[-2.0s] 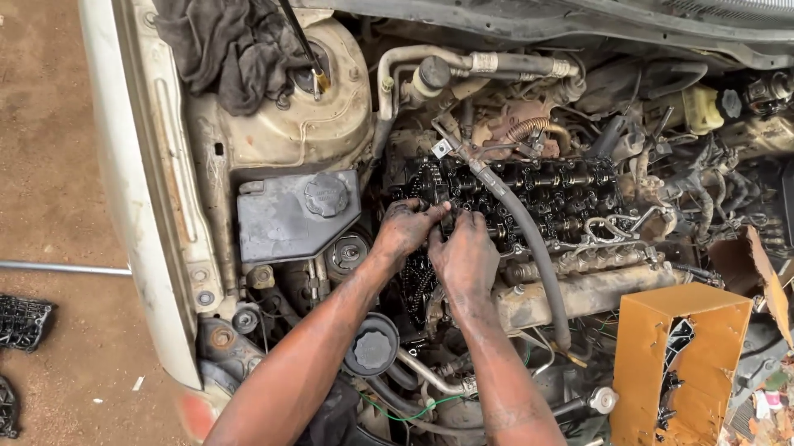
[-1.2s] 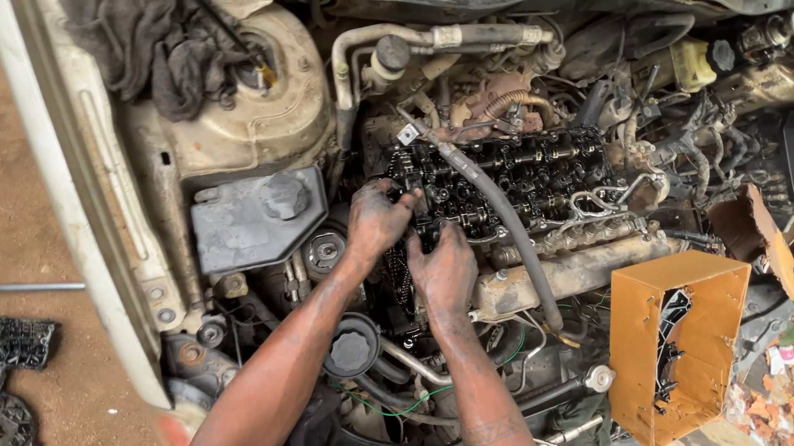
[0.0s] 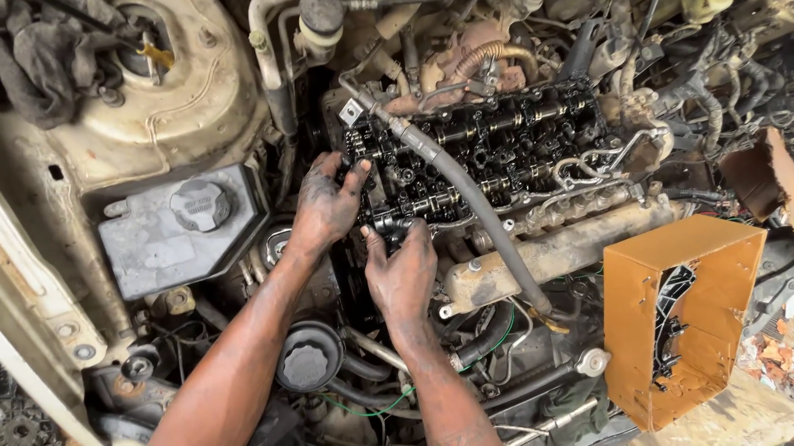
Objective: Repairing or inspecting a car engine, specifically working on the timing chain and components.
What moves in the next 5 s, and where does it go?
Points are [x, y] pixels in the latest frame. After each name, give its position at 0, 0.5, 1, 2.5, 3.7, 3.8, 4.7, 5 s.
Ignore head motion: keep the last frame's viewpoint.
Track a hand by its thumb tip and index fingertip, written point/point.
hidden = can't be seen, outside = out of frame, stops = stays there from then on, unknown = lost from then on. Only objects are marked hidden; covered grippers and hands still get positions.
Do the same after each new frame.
left hand: [365, 164]/[351, 162] [363, 159]/[358, 164] [361, 163]/[361, 166] [359, 160]/[370, 176] unknown
right hand: [364, 229]/[398, 231] [364, 228]/[394, 232] [365, 224]/[389, 225] [362, 225]/[393, 208] [434, 238]/[442, 213] [427, 237]/[434, 213] [408, 242]/[408, 243] [407, 368]/[427, 330]

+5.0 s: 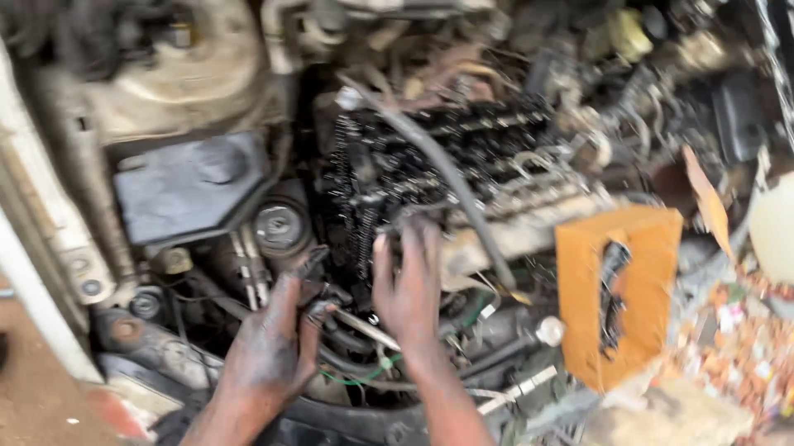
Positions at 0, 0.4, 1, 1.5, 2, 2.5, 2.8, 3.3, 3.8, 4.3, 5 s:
silver ratchet wrench: [516, 390] [516, 390] [516, 390] [516, 390] [516, 390] [505, 371] [522, 368] [418, 280] [393, 262] [405, 267] [392, 270]
small black metal engine part: [313, 275] [477, 377] [623, 336] [628, 328] [628, 328] hidden hidden hidden hidden hidden hidden
thin metal pin tool: hidden hidden [413, 351] [416, 370] [387, 310] [362, 260] [350, 233] [368, 212] hidden hidden hidden
left hand: [313, 319]/[312, 272] [450, 376]/[439, 331] [425, 381]/[398, 349] [426, 395]/[411, 355] [468, 397]/[472, 374] [418, 350]/[436, 317] [339, 201]/[323, 191] [368, 172]/[354, 149] [356, 190]/[344, 166] [340, 250]/[332, 228] [336, 273]/[333, 250]
right hand: [383, 243]/[398, 220] [490, 392]/[495, 367] [613, 337]/[619, 332] [623, 382]/[621, 381] [496, 372]/[495, 388] [491, 368]/[490, 382] [505, 371]/[498, 371] [408, 297]/[416, 323] [388, 279]/[403, 294] [409, 316]/[421, 302] [415, 320]/[430, 305]

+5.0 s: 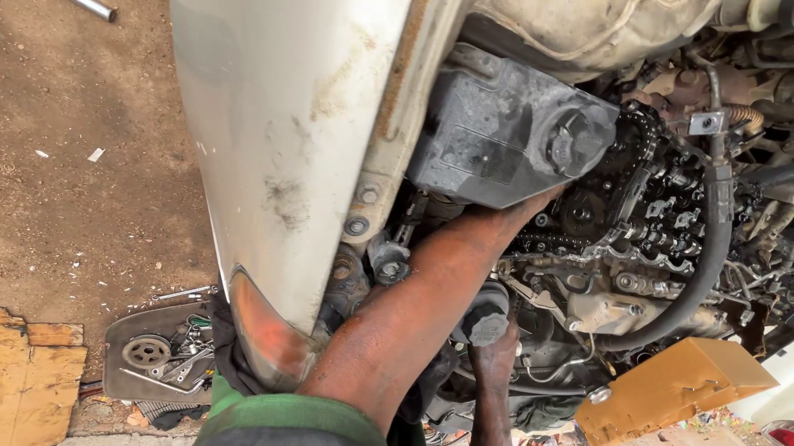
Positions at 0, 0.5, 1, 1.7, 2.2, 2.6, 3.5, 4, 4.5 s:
silver ratchet wrench: [493, 264] [485, 261] [486, 261] [493, 244] [498, 249] [519, 252] [568, 232] [610, 251] hidden
thin metal pin tool: hidden [512, 209] [503, 199] [495, 190] [492, 192] hidden hidden hidden hidden
left hand: [419, 217]/[435, 195] [409, 216]/[430, 198] [479, 164]/[511, 146] [485, 151]/[506, 139] [519, 168]/[493, 155] [535, 157]/[511, 160] [503, 172]/[483, 183] [548, 129]/[530, 145] [515, 148]/[520, 148]
right hand: [478, 321]/[496, 312] [463, 304]/[472, 296] [465, 305]/[479, 291] [476, 260]/[470, 258] [497, 258]/[487, 257] [513, 291]/[498, 287] [554, 270]/[560, 289] [589, 300]/[573, 312] unknown

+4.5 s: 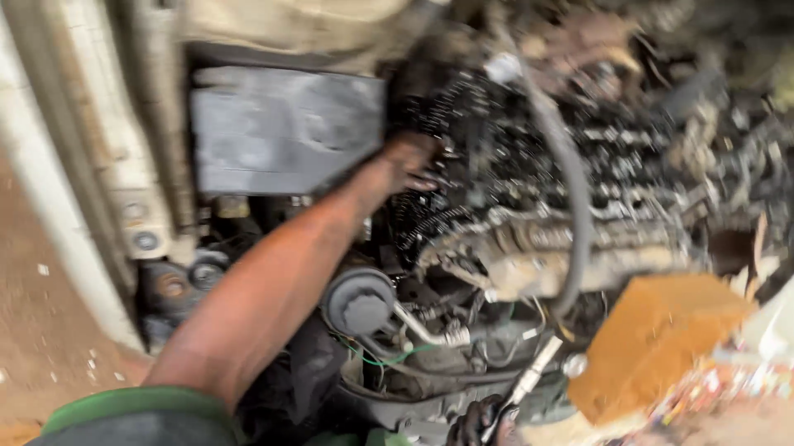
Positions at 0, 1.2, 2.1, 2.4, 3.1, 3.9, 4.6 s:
silver ratchet wrench: hidden [526, 409] [526, 412] [528, 410] [528, 412] [566, 435] [566, 435]
thin metal pin tool: hidden hidden [427, 135] [433, 134] [431, 135] [401, 210] hidden
left hand: [431, 151]/[441, 149] [421, 139]/[431, 116] [437, 147]/[428, 116] [436, 147]/[432, 120] [430, 147]/[427, 119] [412, 171]/[397, 166] [370, 135]/[366, 133]

